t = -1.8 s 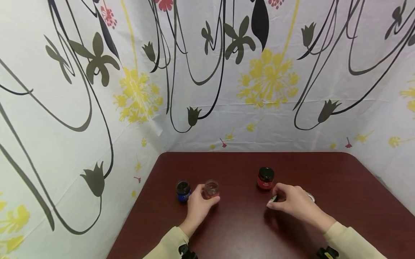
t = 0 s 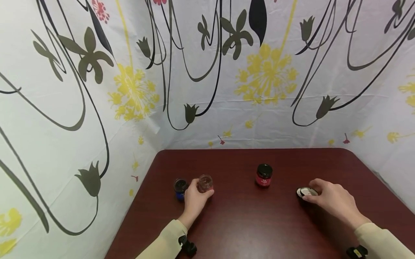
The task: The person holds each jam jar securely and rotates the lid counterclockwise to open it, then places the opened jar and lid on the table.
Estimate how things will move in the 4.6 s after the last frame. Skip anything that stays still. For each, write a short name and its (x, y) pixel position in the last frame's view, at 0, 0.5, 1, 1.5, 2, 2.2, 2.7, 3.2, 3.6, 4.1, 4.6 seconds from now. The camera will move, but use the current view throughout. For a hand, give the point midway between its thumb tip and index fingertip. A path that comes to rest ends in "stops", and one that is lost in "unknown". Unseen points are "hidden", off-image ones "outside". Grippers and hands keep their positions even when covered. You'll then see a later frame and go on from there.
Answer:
black jar lid with white inside: (309, 193) (320, 192) (325, 194) (326, 196) stops
left hand: (212, 185) (211, 185) (211, 184) (210, 184) (209, 182) (209, 181) (210, 178) (211, 174) (212, 171) (217, 168) (228, 167)
right hand: (310, 194) (319, 190) (324, 193) (326, 195) (327, 197) (326, 197) (327, 197) (327, 192) (327, 186) (319, 180) (306, 171)

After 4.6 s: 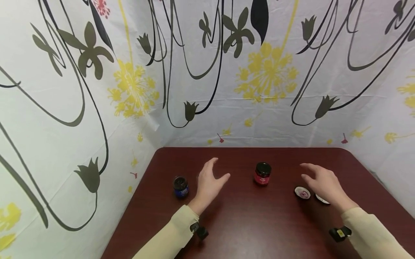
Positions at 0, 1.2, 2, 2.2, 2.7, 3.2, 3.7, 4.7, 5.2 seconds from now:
glass jam jar with pink label: (262, 175) (262, 175) (262, 175) (263, 175) (263, 175) (263, 175) (262, 176) (256, 173) (252, 171)
black jar lid with white inside: (263, 168) (263, 168) (263, 168) (263, 167) (264, 168) (263, 168) (263, 169) (257, 166) (253, 163)
left hand: (227, 166) (251, 172) (258, 174) (259, 174) (264, 176) (265, 176) (266, 177) (260, 173) (256, 170)
right hand: (305, 170) (277, 168) (272, 171) (272, 170) (272, 171) (272, 170) (272, 172) (266, 169) (263, 166)

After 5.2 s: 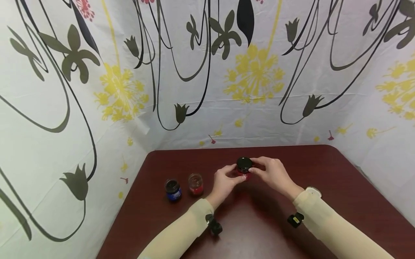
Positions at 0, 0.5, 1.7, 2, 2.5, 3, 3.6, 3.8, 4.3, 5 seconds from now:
glass jam jar with pink label: (243, 170) (241, 170) (231, 173) (230, 174) (227, 175) (228, 176) (231, 181) (231, 182) (230, 184) (230, 186)
black jar lid with white inside: (244, 163) (242, 161) (234, 164) (232, 164) (230, 165) (231, 167) (236, 171) stops
left hand: (247, 170) (243, 169) (235, 173) (233, 174) (231, 174) (232, 177) (237, 181) (238, 183) (239, 186) (237, 187)
right hand: (253, 166) (251, 164) (244, 167) (242, 167) (239, 168) (238, 169) (239, 171) (238, 171) (237, 174) (236, 174)

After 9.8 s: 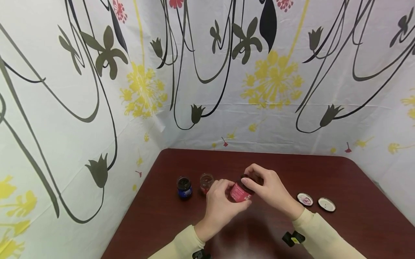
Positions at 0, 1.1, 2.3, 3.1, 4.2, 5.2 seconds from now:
glass jam jar with pink label: (241, 191) (242, 192) (239, 194) (237, 196) (234, 200) (229, 201)
black jar lid with white inside: (247, 182) (248, 183) (244, 186) (244, 188) (242, 192) (242, 194)
left hand: (248, 195) (249, 195) (246, 196) (244, 199) (242, 202) (234, 204)
right hand: (247, 179) (248, 179) (245, 182) (243, 186) (242, 189) (242, 196)

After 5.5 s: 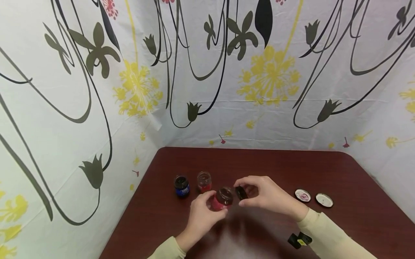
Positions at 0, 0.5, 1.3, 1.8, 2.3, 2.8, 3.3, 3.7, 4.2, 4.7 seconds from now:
glass jam jar with pink label: (222, 199) (215, 198) (206, 198) (203, 198) (201, 197) (199, 199) stops
black jar lid with white inside: (241, 194) (249, 196) (262, 197) (270, 197) (280, 192) (291, 188) (302, 185) (308, 185) (314, 185) (314, 184)
left hand: (227, 202) (219, 201) (211, 200) (208, 200) (206, 200) stops
right hand: (241, 196) (250, 198) (264, 198) (274, 197) (287, 194) (298, 193) (309, 192) (315, 191) (317, 187) (317, 184)

